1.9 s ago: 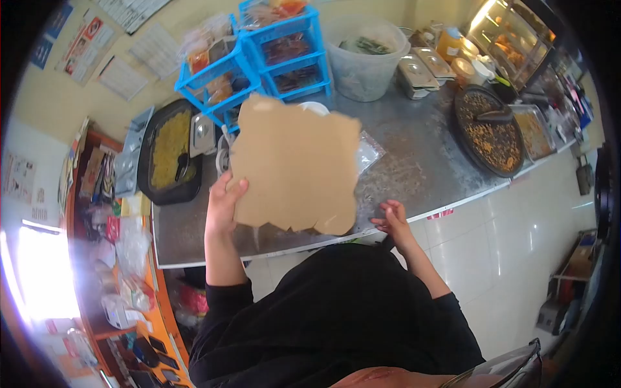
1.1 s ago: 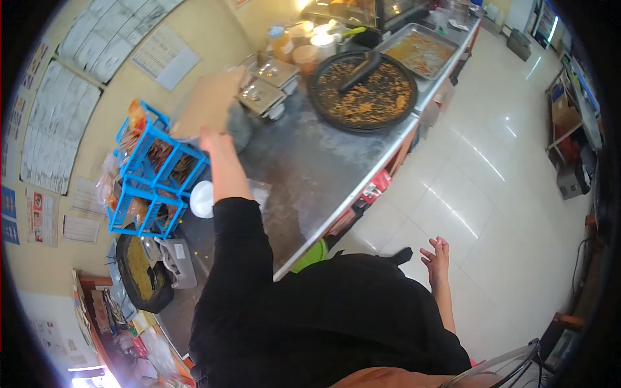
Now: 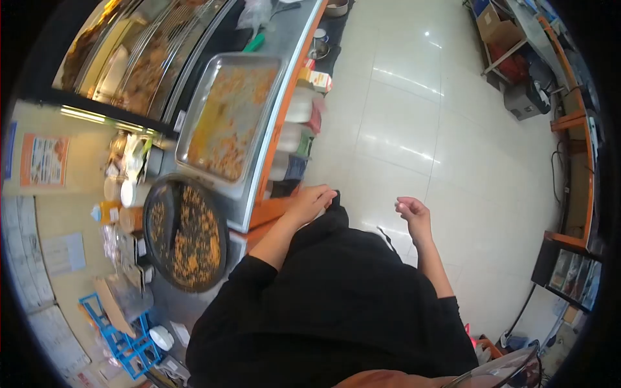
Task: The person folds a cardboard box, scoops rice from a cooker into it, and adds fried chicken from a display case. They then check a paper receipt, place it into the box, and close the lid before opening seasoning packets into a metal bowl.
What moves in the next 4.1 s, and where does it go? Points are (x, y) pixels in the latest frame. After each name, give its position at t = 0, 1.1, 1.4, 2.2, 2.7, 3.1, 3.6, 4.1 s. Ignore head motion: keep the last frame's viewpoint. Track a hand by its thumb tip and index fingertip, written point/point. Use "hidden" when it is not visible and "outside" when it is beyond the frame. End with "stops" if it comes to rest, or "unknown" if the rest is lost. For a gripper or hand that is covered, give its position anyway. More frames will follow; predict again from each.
printed white and orange carton: (314, 78) (312, 70) (308, 79) (316, 58) (329, 86) (326, 89) (389, 44) outside
brown kraft takeout box: hidden (313, 85) (313, 85) (313, 85) (306, 91) (312, 72) (344, 28) outside
left hand: (333, 189)/(331, 193) (312, 72)/(294, 68) (309, 79)/(291, 73) (324, 77)/(305, 65) (309, 91)/(310, 93) (310, 70)/(308, 72) (345, 36)/(344, 30) (322, 10)/outside
right hand: (399, 199)/(397, 196) (327, 80)/(323, 77) (320, 87)/(316, 82) (323, 64)/(322, 62) (313, 92)/(316, 95) (315, 97)/(318, 99) (381, 56)/(384, 52) (314, 9)/(303, 2)

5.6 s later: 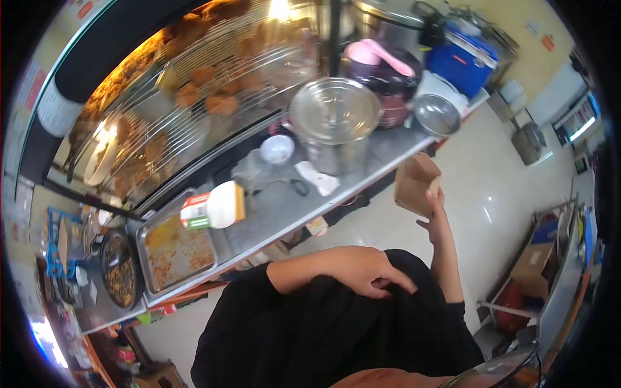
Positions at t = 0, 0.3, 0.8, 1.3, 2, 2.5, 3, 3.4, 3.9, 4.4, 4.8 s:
brown kraft takeout box: (417, 184) (403, 155) (384, 138) stops
shallow steel bowl: (436, 114) (436, 114) (437, 114) (441, 107) (483, 120) (424, 171) hidden hidden hidden hidden hidden
pink rice scoop: (376, 54) (376, 54) (376, 54) (376, 54) (376, 54) (376, 54) (376, 54) (376, 54) (376, 54) (376, 52) (400, 38)
left hand: (386, 293)/(404, 288) (419, 224)/(431, 221) (421, 135)/(426, 139) (479, 72)/(496, 85) (450, 125)/(447, 123) (433, 190)/(432, 190) (405, 208)/(403, 209) (416, 197)/(416, 195) (448, 121)/(447, 111) (411, 70)/(386, 62) (404, 69)/(385, 52)
right hand: (429, 191)/(435, 184) (421, 153)/(416, 153) (438, 132)/(445, 133) (460, 116)/(458, 121) (493, 134)/(490, 137) (425, 179)/(423, 185) (412, 156)/(409, 158) (402, 179)/(402, 181) (512, 121)/(497, 110) (410, 53)/(404, 55) (423, 49)/(416, 49)

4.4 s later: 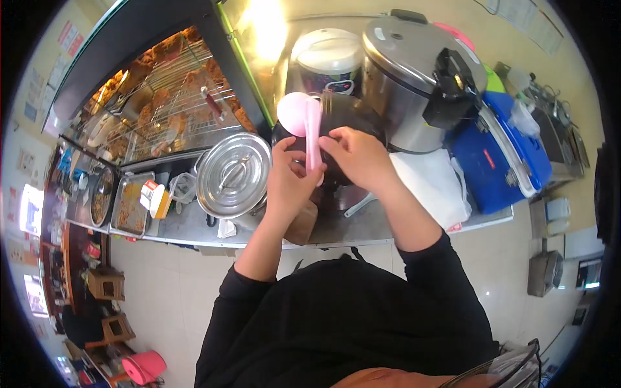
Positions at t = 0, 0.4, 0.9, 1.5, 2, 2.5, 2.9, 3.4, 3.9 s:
pink rice scoop: (304, 121) (362, 105) (406, 180) (329, 118) (332, 129) (308, 119) (318, 120) (328, 142) (326, 154)
black rice cooker lid: (337, 124) (323, 136) (338, 109) (341, 71) (350, 71) (350, 75) (346, 68) (347, 71) (351, 76)
left hand: (323, 167)/(294, 144) (328, 159)/(305, 128) (338, 92)/(315, 69) (338, 45)/(328, 48) (336, 40)/(321, 46) (336, 50)/(318, 51) (330, 43)/(309, 44) (329, 44)/(310, 46) (328, 48)/(308, 54)
right hand: (325, 144)/(334, 139) (373, 137)/(368, 132) (421, 197)/(423, 177) (338, 114)/(346, 114) (341, 121)/(347, 121) (320, 114)/(309, 102) (326, 111)/(330, 111) (348, 137)/(346, 138) (350, 145)/(342, 148)

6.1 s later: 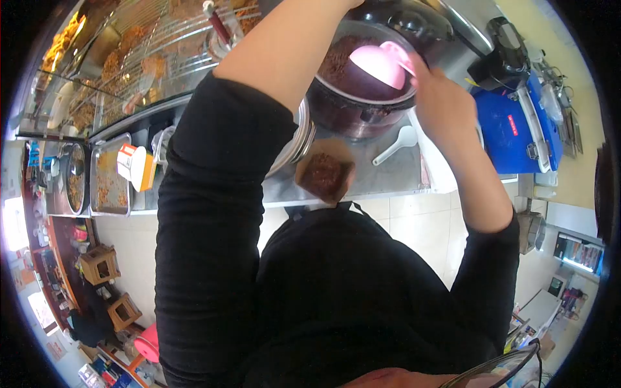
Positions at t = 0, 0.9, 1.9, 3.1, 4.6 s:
printed white and orange carton: (137, 167) (137, 167) (137, 167) (137, 167) (71, 185)
brown kraft takeout box: (325, 172) (325, 172) (325, 172) (331, 162) (145, 136)
pink rice scoop: hidden (374, 65) (338, 170) (364, 151) (150, 122)
black rice cooker lid: hidden (394, 19) (371, 63) (352, 71) (352, 71)

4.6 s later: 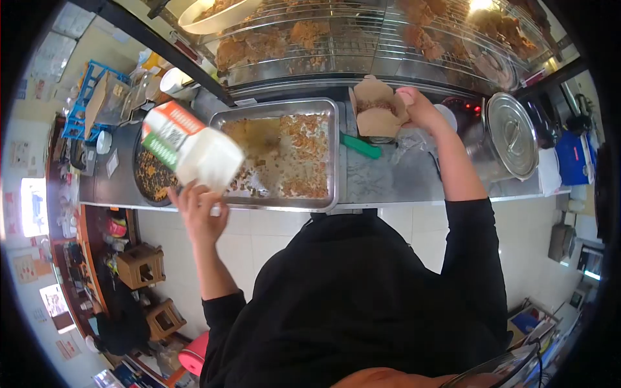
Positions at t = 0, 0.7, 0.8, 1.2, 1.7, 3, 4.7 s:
printed white and orange carton: (194, 150) (150, 154) (154, 154) (157, 162) (154, 171) stops
sliding glass door with red handle: (441, 34) (441, 34) (441, 34) (441, 34) (441, 34) (441, 34) (370, 17)
left hand: (218, 202)/(216, 200) (169, 184)/(165, 179) (170, 185)/(165, 180) (173, 183)/(167, 177) (188, 138)/(173, 124) (206, 25)/(226, 31) (310, 34)/(276, 7)
right hand: (402, 103)/(398, 93) (371, 157)/(373, 141) (364, 156)/(368, 139) (358, 152)/(364, 140) (435, 135)/(433, 132) (411, 175)/(423, 117) (364, 173)/(402, 90)

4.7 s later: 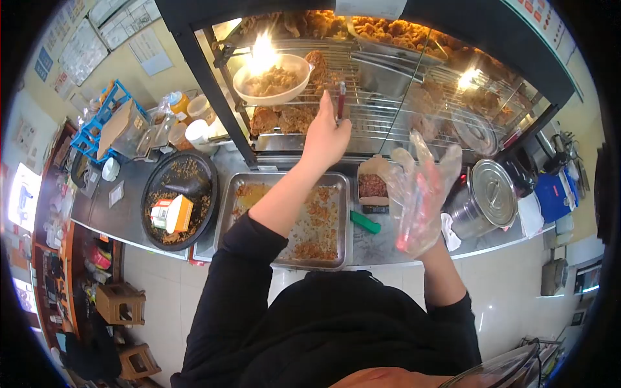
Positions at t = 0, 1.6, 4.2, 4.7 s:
sliding glass door with red handle: (383, 105) (425, 147) stops
left hand: (348, 121)/(322, 91) (285, 237)/(290, 217) unknown
right hand: (389, 229)/(417, 170) (361, 24)/(357, 12) unknown

